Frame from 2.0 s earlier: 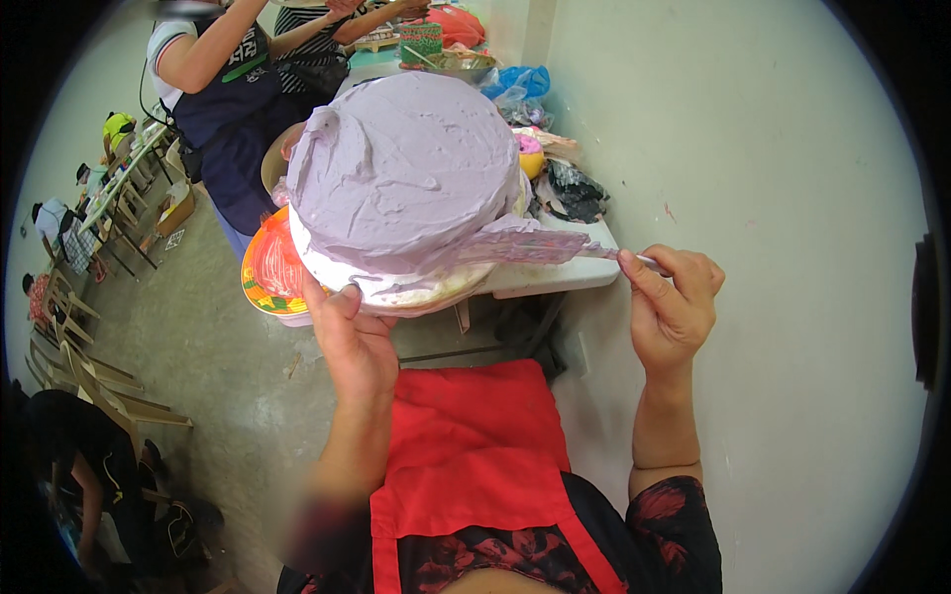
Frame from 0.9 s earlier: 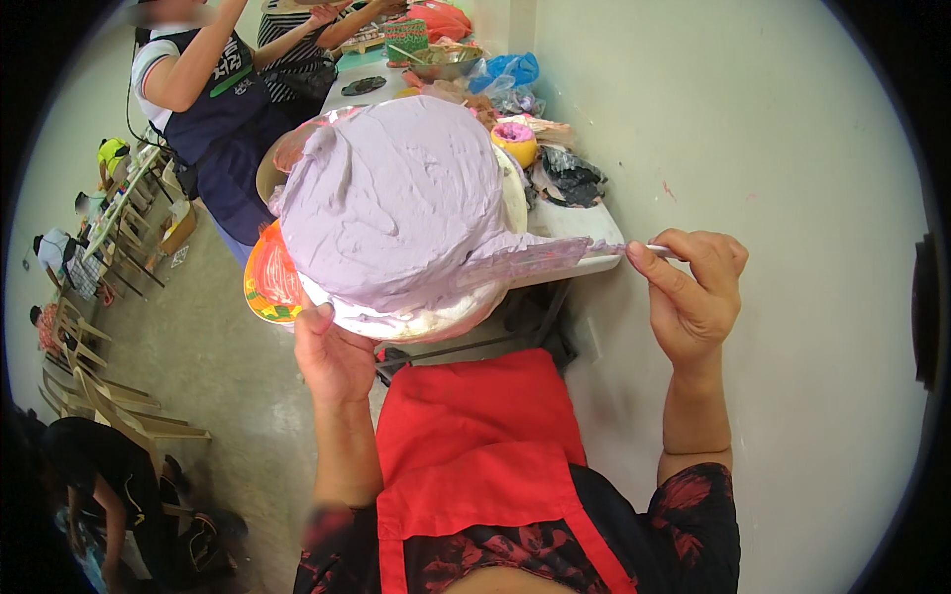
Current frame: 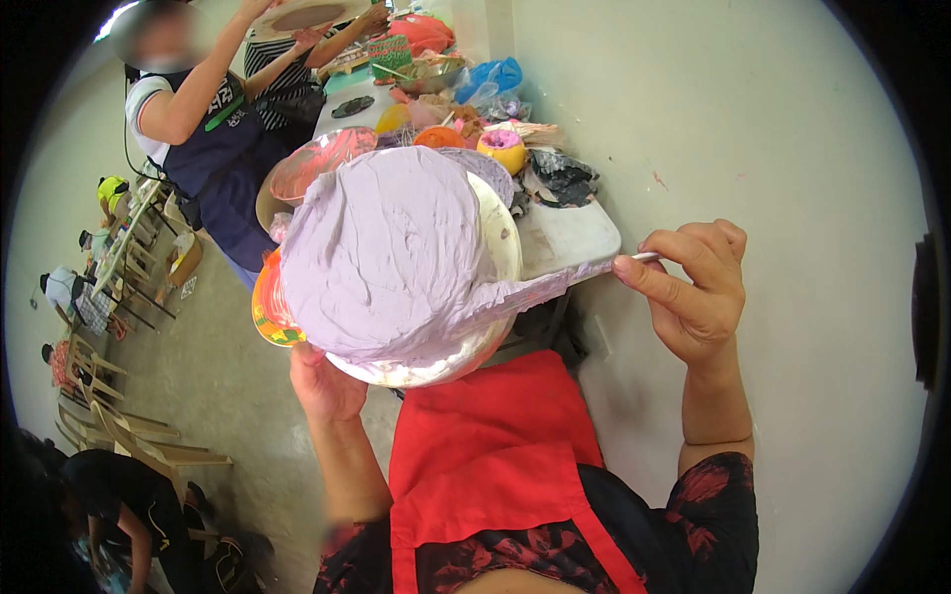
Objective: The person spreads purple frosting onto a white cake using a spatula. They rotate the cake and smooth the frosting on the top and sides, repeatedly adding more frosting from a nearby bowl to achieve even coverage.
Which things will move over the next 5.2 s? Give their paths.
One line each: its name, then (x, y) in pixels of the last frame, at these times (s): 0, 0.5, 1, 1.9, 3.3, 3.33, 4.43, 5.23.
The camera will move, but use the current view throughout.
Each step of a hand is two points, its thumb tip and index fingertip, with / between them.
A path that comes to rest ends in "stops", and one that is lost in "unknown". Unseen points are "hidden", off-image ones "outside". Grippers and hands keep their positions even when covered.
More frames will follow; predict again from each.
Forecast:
purple frosted cake on white round base: (397, 264) (394, 280) (402, 302) (406, 331) (386, 267) (382, 261) (324, 246) (318, 259)
white-handled frosting spatula: (562, 279) (554, 296) (551, 314) (552, 318) (584, 228) (585, 228) (511, 293) (492, 322)
left hand: (308, 342)/(323, 287) (295, 343)/(323, 295) (291, 344)/(326, 300) (309, 312)/(347, 266) (304, 365)/(315, 303) (309, 365)/(313, 299) (301, 362)/(299, 305) (283, 363)/(276, 310)
right hand: (644, 269)/(619, 258) (639, 273)/(614, 265) (635, 281)/(609, 275) (629, 268)/(608, 272) (631, 256)/(626, 229) (627, 262)/(622, 235) (576, 362)/(557, 325) (575, 369)/(550, 337)

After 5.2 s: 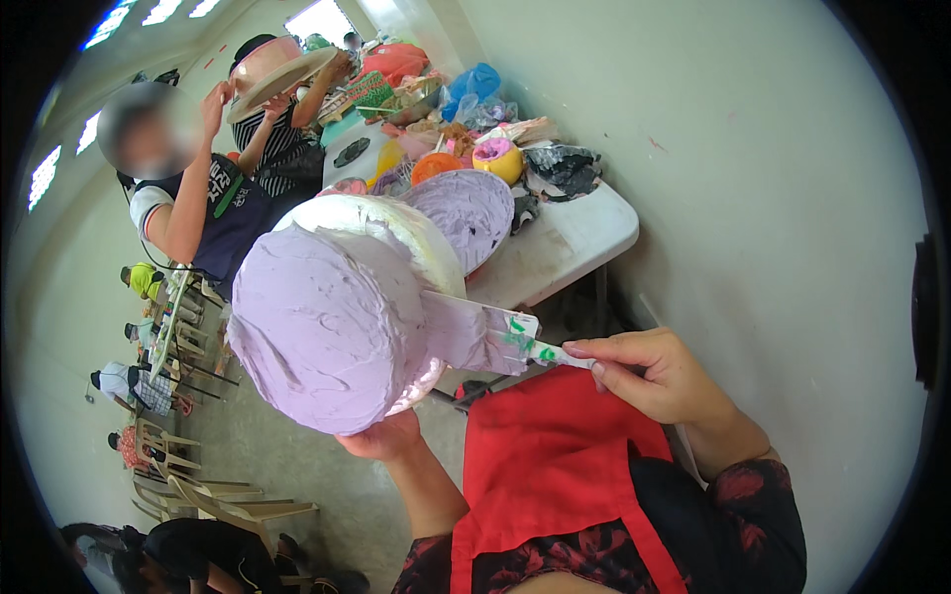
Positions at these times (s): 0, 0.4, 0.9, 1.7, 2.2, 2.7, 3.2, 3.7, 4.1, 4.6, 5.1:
purple frosted cake on white round base: (345, 315) (346, 315) (347, 311) (380, 295) (402, 298) (424, 310) (439, 339) (454, 375) (439, 336) (443, 303) (491, 315)
white-handled frosting spatula: (511, 342) (510, 341) (516, 335) (582, 223) (550, 307) (543, 304) (550, 316) (567, 290) (581, 180) (558, 166) (566, 168)
left hand: (335, 416)/(318, 369) (334, 416)/(316, 366) (338, 417)/(326, 364) (344, 394)/(355, 338) (347, 384)/(357, 334) (351, 381)/(365, 337) (344, 351)/(367, 312) (350, 332)/(376, 291) (345, 361)/(366, 313) (421, 394)/(390, 349) (425, 392)/(408, 344)
right hand: (605, 369)/(571, 344) (603, 370)/(569, 344) (605, 363)/(573, 339) (650, 295)/(628, 262) (636, 268)/(611, 264) (621, 249)/(586, 256) (625, 244)/(593, 254) (620, 206)/(593, 223) (645, 163)/(624, 149) (593, 242)/(573, 212) (601, 235)/(581, 208)

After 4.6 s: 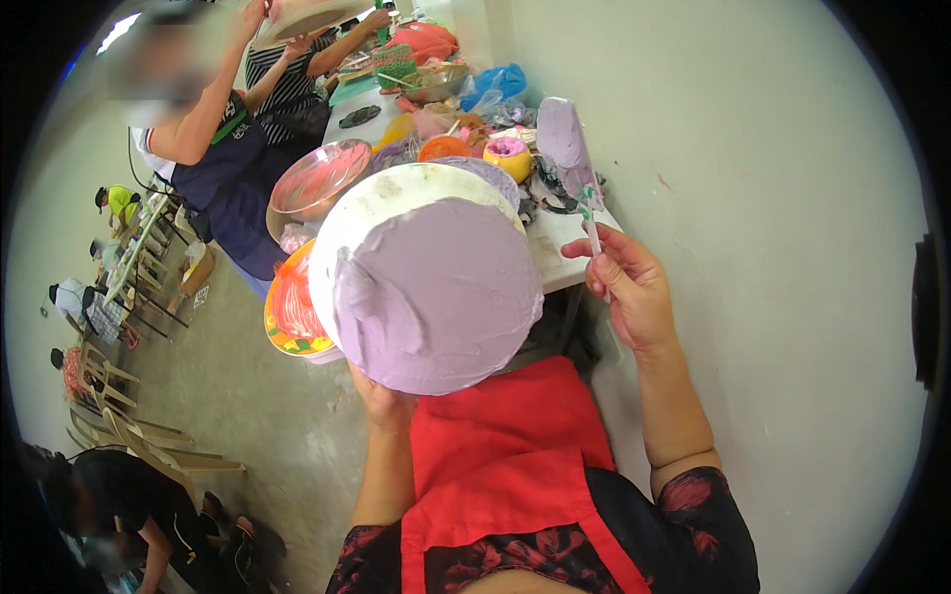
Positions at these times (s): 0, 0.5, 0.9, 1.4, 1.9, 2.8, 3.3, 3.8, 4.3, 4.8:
purple frosted cake on white round base: (428, 282) (475, 305) (454, 303) (480, 278) (499, 254) (491, 242) (481, 250) (488, 259) (493, 230) (469, 230)
white-handled frosting spatula: (580, 178) (586, 182) (573, 184) (583, 156) (606, 156) (635, 185) (630, 175) (606, 186) (612, 185) (613, 193)
left hand: (389, 369)/(362, 318) (395, 367)/(381, 317) (361, 347)/(386, 313) (368, 314)/(400, 286) (398, 330)/(383, 277) (406, 342)/(391, 266) (383, 337)/(403, 278) (380, 336)/(403, 277) (444, 339)/(396, 271) (441, 332)/(391, 272)
right hand: (595, 256)/(581, 224) (603, 253)/(589, 223) (600, 259)/(585, 225) (596, 230)/(586, 204) (611, 232)/(599, 210) (608, 273)/(617, 236) (595, 291)/(616, 227) (586, 292)/(597, 242) (583, 280)/(599, 239) (597, 273)/(599, 233)

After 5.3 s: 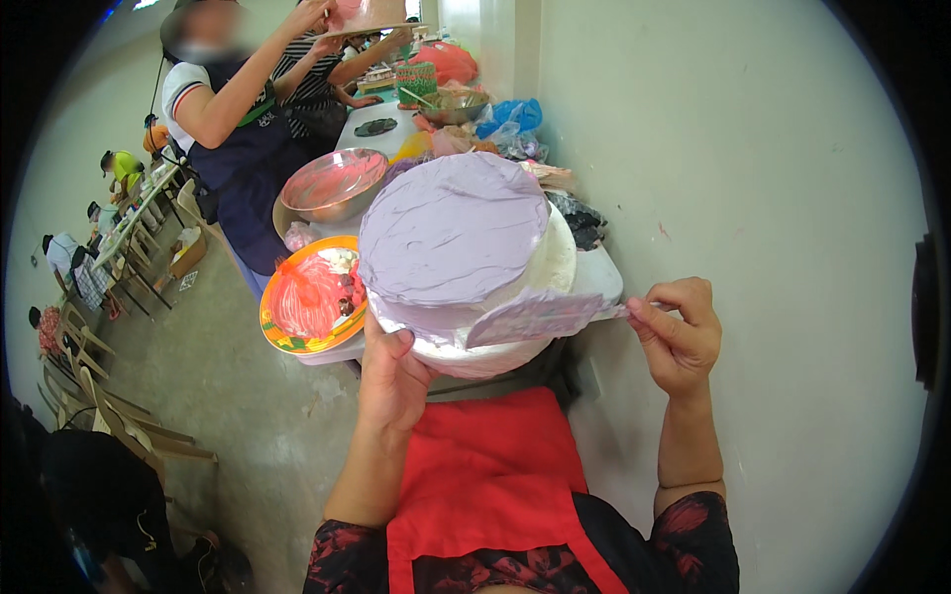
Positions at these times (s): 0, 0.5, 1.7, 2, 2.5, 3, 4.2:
purple frosted cake on white round base: (464, 261) (462, 265) (427, 243) (438, 244) (433, 244) (426, 241) (433, 246)
white-handled frosting spatula: (572, 313) (574, 306) (606, 291) (540, 307) (568, 308) (561, 311) (520, 302)
left hand: (399, 327)/(400, 281) (401, 341)/(380, 280) (406, 333)/(347, 285) (418, 338)/(348, 290) (409, 332)/(346, 287) (411, 334)/(341, 292) (411, 334)/(346, 285)
right hand: (633, 314)/(632, 302) (646, 309)/(634, 287) (658, 312)/(655, 293) (613, 322)/(600, 303) (630, 320)/(626, 302) (618, 321)/(617, 303) (599, 313)/(579, 292)

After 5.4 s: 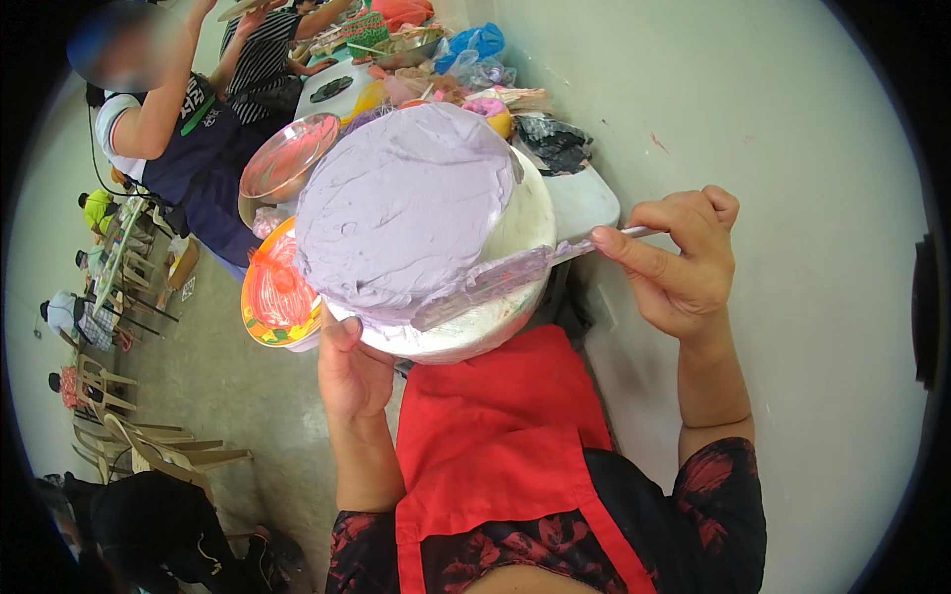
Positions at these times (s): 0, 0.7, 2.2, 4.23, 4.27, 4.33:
purple frosted cake on white round base: (422, 230) (435, 249) (258, 218) (350, 224) stops
white-handled frosting spatula: (523, 269) (552, 274) (456, 136) (466, 192) (463, 196) (458, 201)
left hand: (345, 317)/(347, 257) (346, 333)/(362, 267) (235, 330)/(247, 265) (281, 315)/(305, 258) stops
right hand: (622, 252)/(595, 234) (648, 246)/(622, 230) (478, 122)/(476, 122) (586, 157)/(549, 142) stops

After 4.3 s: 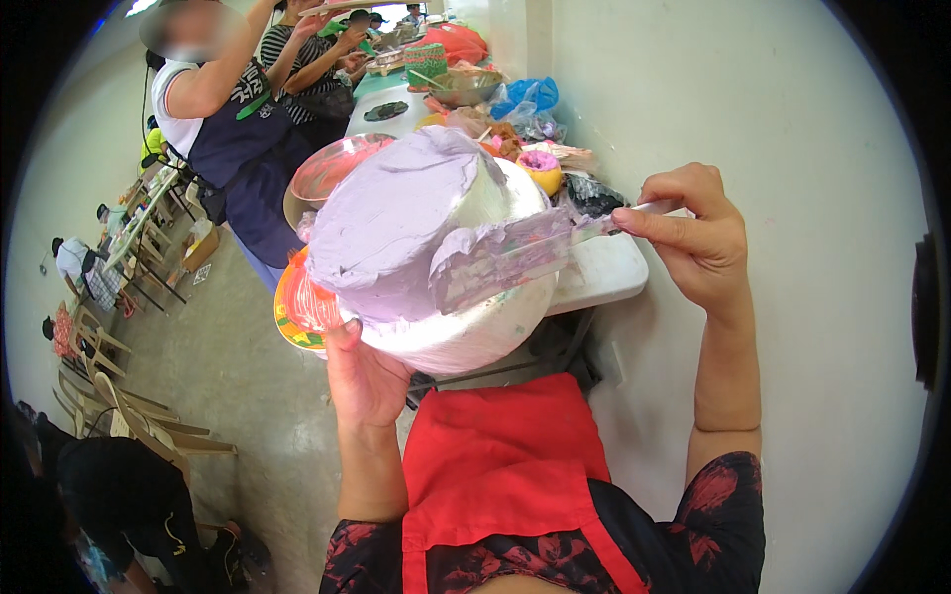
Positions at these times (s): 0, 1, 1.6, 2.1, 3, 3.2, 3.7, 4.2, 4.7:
purple frosted cake on white round base: (422, 249) (391, 244) (410, 253) (418, 261) (418, 285) (417, 290) (424, 303) (430, 318) (433, 329)
white-handled frosting spatula: (539, 245) (529, 277) (550, 272) (558, 278) (561, 299) (565, 303) (578, 313) (583, 318) (588, 325)
left hand: (348, 320)/(370, 271) (336, 339)/(328, 293) (343, 337)/(344, 287) (343, 342)/(354, 288) (328, 362)/(349, 302) (326, 367)/(346, 306) (315, 366)/(347, 313) (307, 360)/(345, 317) (314, 357)/(346, 321)
right hand: (645, 228)/(621, 214) (637, 266)/(610, 259) (654, 262)/(628, 251) (662, 259)/(635, 250) (658, 276)/(638, 264) (659, 278)/(642, 268) (671, 286)/(646, 277) (673, 289)/(652, 279) (680, 286)/(657, 281)

